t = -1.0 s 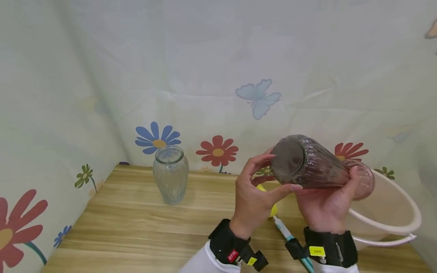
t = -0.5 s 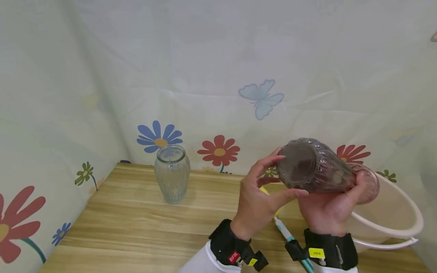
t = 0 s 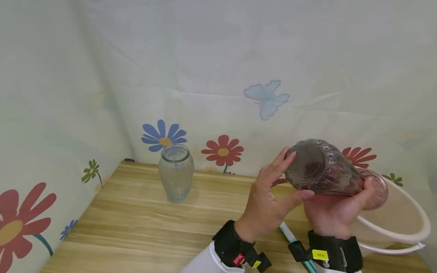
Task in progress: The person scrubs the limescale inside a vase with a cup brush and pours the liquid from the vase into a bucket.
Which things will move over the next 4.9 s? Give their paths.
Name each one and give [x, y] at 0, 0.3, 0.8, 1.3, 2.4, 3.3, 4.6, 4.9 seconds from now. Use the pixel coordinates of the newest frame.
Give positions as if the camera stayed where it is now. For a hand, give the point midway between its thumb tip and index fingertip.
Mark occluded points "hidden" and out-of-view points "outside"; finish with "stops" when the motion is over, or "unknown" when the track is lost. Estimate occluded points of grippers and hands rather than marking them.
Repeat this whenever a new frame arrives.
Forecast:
pink ribbed glass vase: [333, 171] [334, 171] [333, 171] [331, 171] [320, 178] [273, 191] [240, 204] [238, 205]
left hand: [301, 173] [302, 172] [301, 171] [298, 167] [270, 173] [247, 210] [246, 211] [245, 213]
right hand: [351, 161] [352, 162] [351, 162] [349, 162] [343, 157] [282, 167] [235, 194] [232, 195]

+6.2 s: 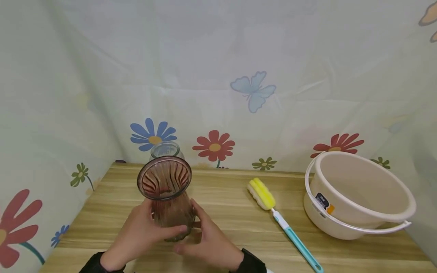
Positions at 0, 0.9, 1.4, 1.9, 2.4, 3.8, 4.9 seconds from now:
pink ribbed glass vase: [169, 197] [142, 195] [138, 194] [130, 190] stops
clear ribbed glass vase: [166, 153] [166, 153] [166, 153] [166, 153] [166, 153] [166, 153] [170, 167]
left hand: [182, 204] [153, 199] [149, 196] [142, 192] [134, 196] [170, 182] [173, 168]
right hand: [188, 216] [166, 224] [161, 223] [158, 224] [159, 224] [190, 195] [189, 195]

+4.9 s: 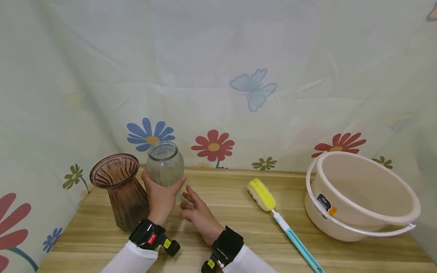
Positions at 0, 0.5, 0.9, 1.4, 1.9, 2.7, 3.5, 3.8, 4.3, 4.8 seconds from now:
clear ribbed glass vase: [165, 171] [167, 170] [179, 171] [200, 179] [213, 188] [232, 214] [235, 220] [234, 225] [237, 239] [237, 240]
left hand: [171, 169] [173, 168] [184, 169] [203, 178] [217, 188] [235, 212] [237, 217] [236, 222] [237, 235] [240, 241]
right hand: [188, 197] [189, 197] [193, 196] [197, 193] [208, 203] [228, 227] [230, 233] [231, 239] [230, 251] [229, 256]

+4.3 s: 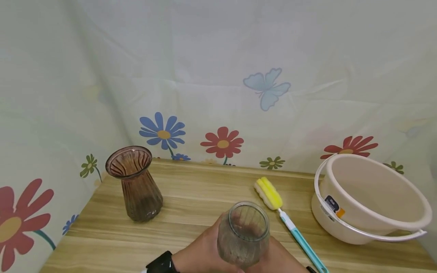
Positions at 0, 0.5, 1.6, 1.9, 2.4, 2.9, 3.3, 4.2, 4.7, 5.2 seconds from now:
yellow sponge cup brush with teal handle: [288, 221] [288, 221] [288, 221] [288, 221] [287, 221] [288, 222] [287, 222] [287, 221] [286, 216] [289, 212]
left hand: [244, 231] [247, 237] [243, 239] stops
right hand: [236, 246] [236, 251] [275, 228] [282, 230] [292, 236] [297, 238] [296, 237] [299, 239] [299, 234] [300, 225]

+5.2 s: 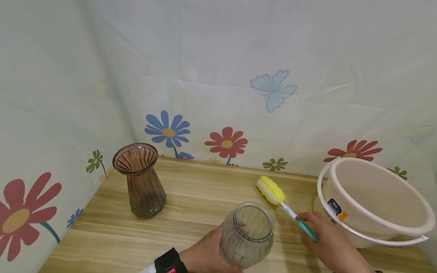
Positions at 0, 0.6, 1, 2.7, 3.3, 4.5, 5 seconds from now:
yellow sponge cup brush with teal handle: [292, 213] [292, 205] [288, 195] hidden hidden hidden hidden
right hand: [302, 227] [307, 217] [301, 199] unknown

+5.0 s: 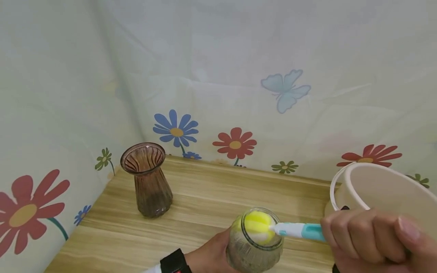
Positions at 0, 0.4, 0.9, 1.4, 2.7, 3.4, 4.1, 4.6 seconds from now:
yellow sponge cup brush with teal handle: hidden [284, 230] [269, 235] [258, 234] [283, 229] [293, 231] [281, 227] [262, 230]

